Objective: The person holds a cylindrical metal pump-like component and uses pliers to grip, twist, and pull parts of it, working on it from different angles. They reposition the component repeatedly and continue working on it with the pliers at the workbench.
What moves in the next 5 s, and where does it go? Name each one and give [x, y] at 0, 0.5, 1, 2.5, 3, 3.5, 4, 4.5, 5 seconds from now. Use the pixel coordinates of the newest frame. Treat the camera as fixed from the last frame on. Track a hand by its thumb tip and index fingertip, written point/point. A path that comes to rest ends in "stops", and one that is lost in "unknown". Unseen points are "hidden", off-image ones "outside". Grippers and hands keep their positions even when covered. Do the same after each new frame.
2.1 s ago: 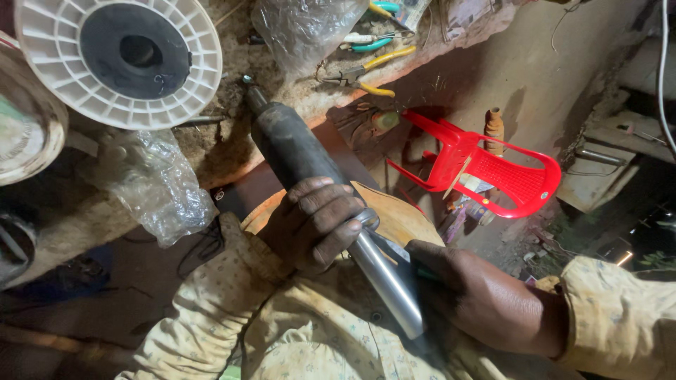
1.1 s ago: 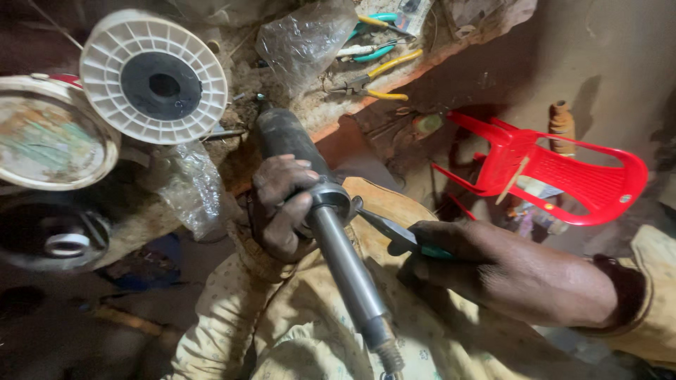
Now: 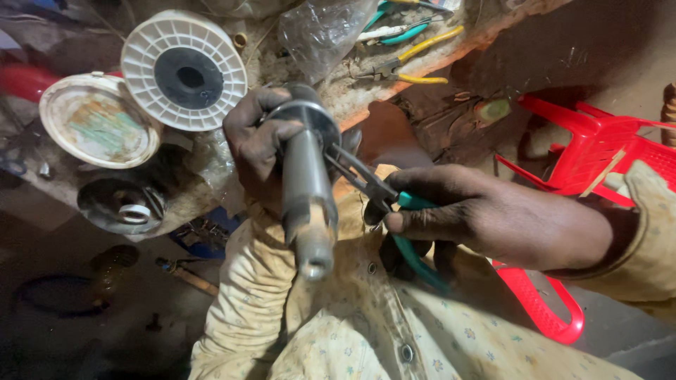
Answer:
cylindrical metal rotor with threaded shaft: [301, 135] [315, 139] [315, 149] [333, 169] [358, 179] [362, 171] [330, 169] [262, 138] [264, 111]
teal-handled long-nose pliers: [391, 203] [396, 192] [397, 198] [403, 216] [422, 219] [425, 215] [414, 221] [418, 171] [373, 188]
left hand: [334, 138]/[297, 121] [359, 135]/[300, 112] [365, 151]/[303, 128] [350, 179]/[335, 178] [379, 182]/[367, 187] [381, 176]/[356, 177] [374, 173]/[309, 172] [323, 137]/[237, 114] [320, 104]/[243, 74]
right hand: [396, 224]/[379, 212] [393, 214]/[377, 207] [392, 220]/[384, 216] [441, 264]/[430, 236] [444, 259]/[456, 247] [464, 266]/[452, 239] [439, 268]/[425, 224] [414, 204]/[405, 181] [388, 202]/[369, 177]

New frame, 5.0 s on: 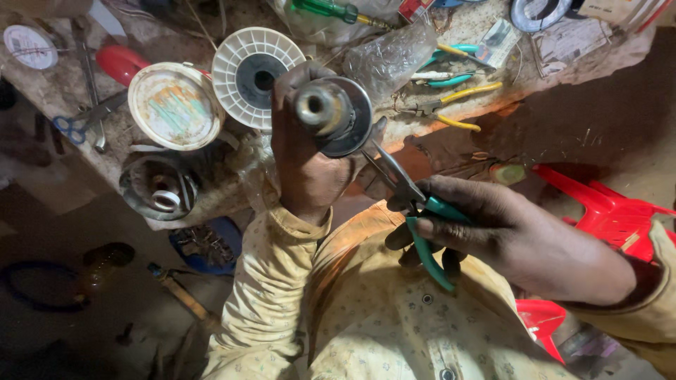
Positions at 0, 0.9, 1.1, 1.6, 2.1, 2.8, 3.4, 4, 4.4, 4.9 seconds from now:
cylindrical metal rotor with threaded shaft: [336, 116] [360, 157] [363, 164] [363, 166] [358, 169] [358, 169] [354, 170] [363, 174] [383, 175] [381, 181]
teal-handled long-nose pliers: [416, 205] [425, 225] [429, 229] [415, 227] [401, 229] [406, 228] [405, 231] [406, 277] [430, 252] [404, 273]
left hand: [383, 120]/[331, 79] [375, 182]/[360, 141] [382, 188]/[364, 146] [373, 179]/[358, 145] [364, 180]/[354, 150] [365, 182]/[352, 151] [370, 180]/[346, 149] [380, 191]/[369, 160] [406, 192]/[400, 164] [397, 193]/[392, 169]
right hand: [431, 218]/[412, 196] [446, 213]/[418, 219] [450, 213]/[428, 225] [435, 226]/[411, 220] [400, 246]/[387, 197] [408, 246]/[400, 229] [405, 249]/[396, 219] [419, 253]/[400, 242] [426, 254]/[405, 249] [417, 263]/[405, 265]

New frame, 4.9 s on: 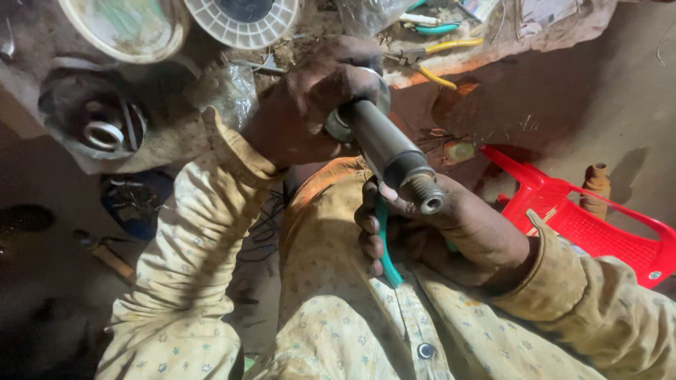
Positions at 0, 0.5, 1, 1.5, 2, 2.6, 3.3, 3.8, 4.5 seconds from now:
cylindrical metal rotor with threaded shaft: [359, 114] [338, 117] [344, 122] [342, 130] [368, 128] [381, 128] [387, 137] [390, 138] [406, 131]
teal-handled long-nose pliers: [380, 206] [381, 197] [377, 204] [377, 202] [399, 206] [411, 205] [419, 207] [420, 211] [427, 207]
left hand: [372, 132]/[374, 96] [362, 131]/[347, 95] [359, 146]/[344, 107] [360, 147]/[344, 121] [382, 145]/[374, 123] [396, 147]/[390, 127] [397, 148]/[390, 135] [408, 152]/[400, 137] [425, 152]/[418, 126]
right hand: [395, 195]/[380, 200] [368, 214]/[348, 209] [365, 206]/[340, 215] [367, 211]/[352, 223] [392, 229]/[365, 213] [401, 217]/[377, 214] [409, 213]/[395, 228] [410, 216]/[396, 230] [424, 224]/[400, 223]

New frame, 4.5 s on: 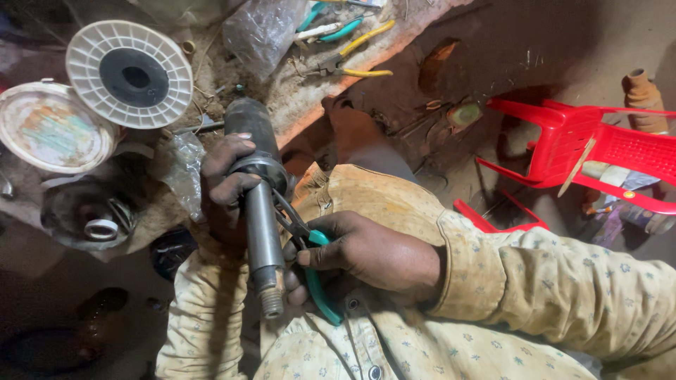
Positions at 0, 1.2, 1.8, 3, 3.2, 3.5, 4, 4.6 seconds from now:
cylindrical metal rotor with threaded shaft: [257, 177] [201, 140] [196, 164] [216, 173] [211, 172] [216, 174] [216, 174] [206, 179]
teal-handled long-nose pliers: [306, 236] [257, 200] [231, 222] [263, 235] [263, 236] [267, 237] [266, 239] [261, 241]
left hand: [299, 182]/[250, 176] [243, 152]/[182, 121] [234, 179]/[165, 148] [250, 180]/[203, 181] [253, 174]/[196, 176] [249, 175]/[195, 176] [251, 178]/[200, 181] [244, 183]/[193, 186]
right hand: [301, 256]/[286, 259] [256, 214]/[251, 218] [228, 236]/[218, 223] [241, 247]/[236, 260] [242, 250]/[241, 264] [243, 251]/[254, 269] [242, 252]/[247, 268] [240, 253]/[241, 267]

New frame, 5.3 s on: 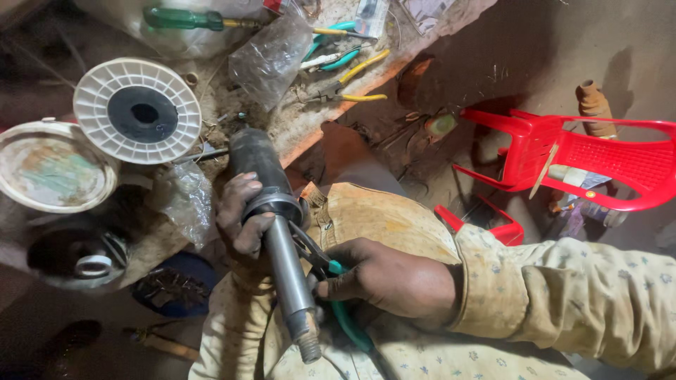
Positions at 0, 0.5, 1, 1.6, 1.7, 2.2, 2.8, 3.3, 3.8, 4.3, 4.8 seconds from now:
cylindrical metal rotor with threaded shaft: [270, 208] [275, 210] [271, 212] [271, 207] [270, 203] [262, 175] [265, 172] [245, 169] [234, 183] [223, 184] [233, 164]
teal-handled long-nose pliers: [326, 267] [330, 269] [330, 269] [331, 267] [339, 261] [362, 230] [344, 212] [336, 204] [314, 146] [280, 123] [287, 106]
left hand: [304, 208]/[267, 217] [305, 207]/[272, 219] [297, 212]/[266, 223] [301, 195]/[258, 195] [302, 192]/[256, 189] [308, 178]/[254, 156] [301, 176]/[230, 149] [290, 174]/[220, 155] [278, 196]/[212, 160] [275, 203]/[200, 155] [287, 176]/[206, 136]
right hand: [315, 290]/[306, 296] [312, 290]/[303, 293] [312, 288]/[302, 291] [332, 288]/[313, 290] [342, 283]/[324, 286] [359, 242]/[336, 243] [343, 232]/[331, 226] [334, 221]/[324, 209] [290, 178]/[289, 144] [259, 173]/[259, 126] [267, 149]/[266, 112]

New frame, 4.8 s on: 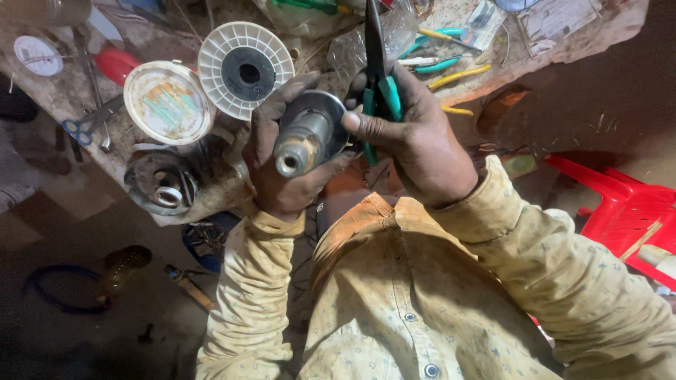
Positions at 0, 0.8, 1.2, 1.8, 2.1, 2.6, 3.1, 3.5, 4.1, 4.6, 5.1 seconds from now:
cylindrical metal rotor with threaded shaft: [313, 127] [308, 122] [311, 123] [313, 127] [317, 126] [316, 136] [320, 146] [321, 150] [327, 153] [332, 153] [332, 157]
teal-handled long-nose pliers: [379, 81] [362, 79] [352, 78] [379, 88] [401, 125] [404, 187] [412, 180] [407, 179] [410, 182] [409, 190] [397, 212]
left hand: [357, 153]/[297, 94] [355, 145]/[316, 104] [351, 141]/[309, 102] [361, 144]/[304, 99] [358, 140]/[309, 101] [353, 155]/[275, 104] [353, 168]/[289, 125] [351, 166]/[291, 124] [360, 173]/[308, 130] [356, 174]/[319, 127] [351, 178]/[319, 128]
right hand: [348, 119]/[357, 84] [336, 125]/[343, 78] [333, 123]/[335, 81] [375, 119]/[361, 83] [392, 144]/[384, 118] [415, 210]/[403, 195] [425, 203]/[413, 189] [421, 204]/[414, 182] [423, 187]/[425, 195] [412, 195]/[413, 198] [404, 205]/[400, 209]

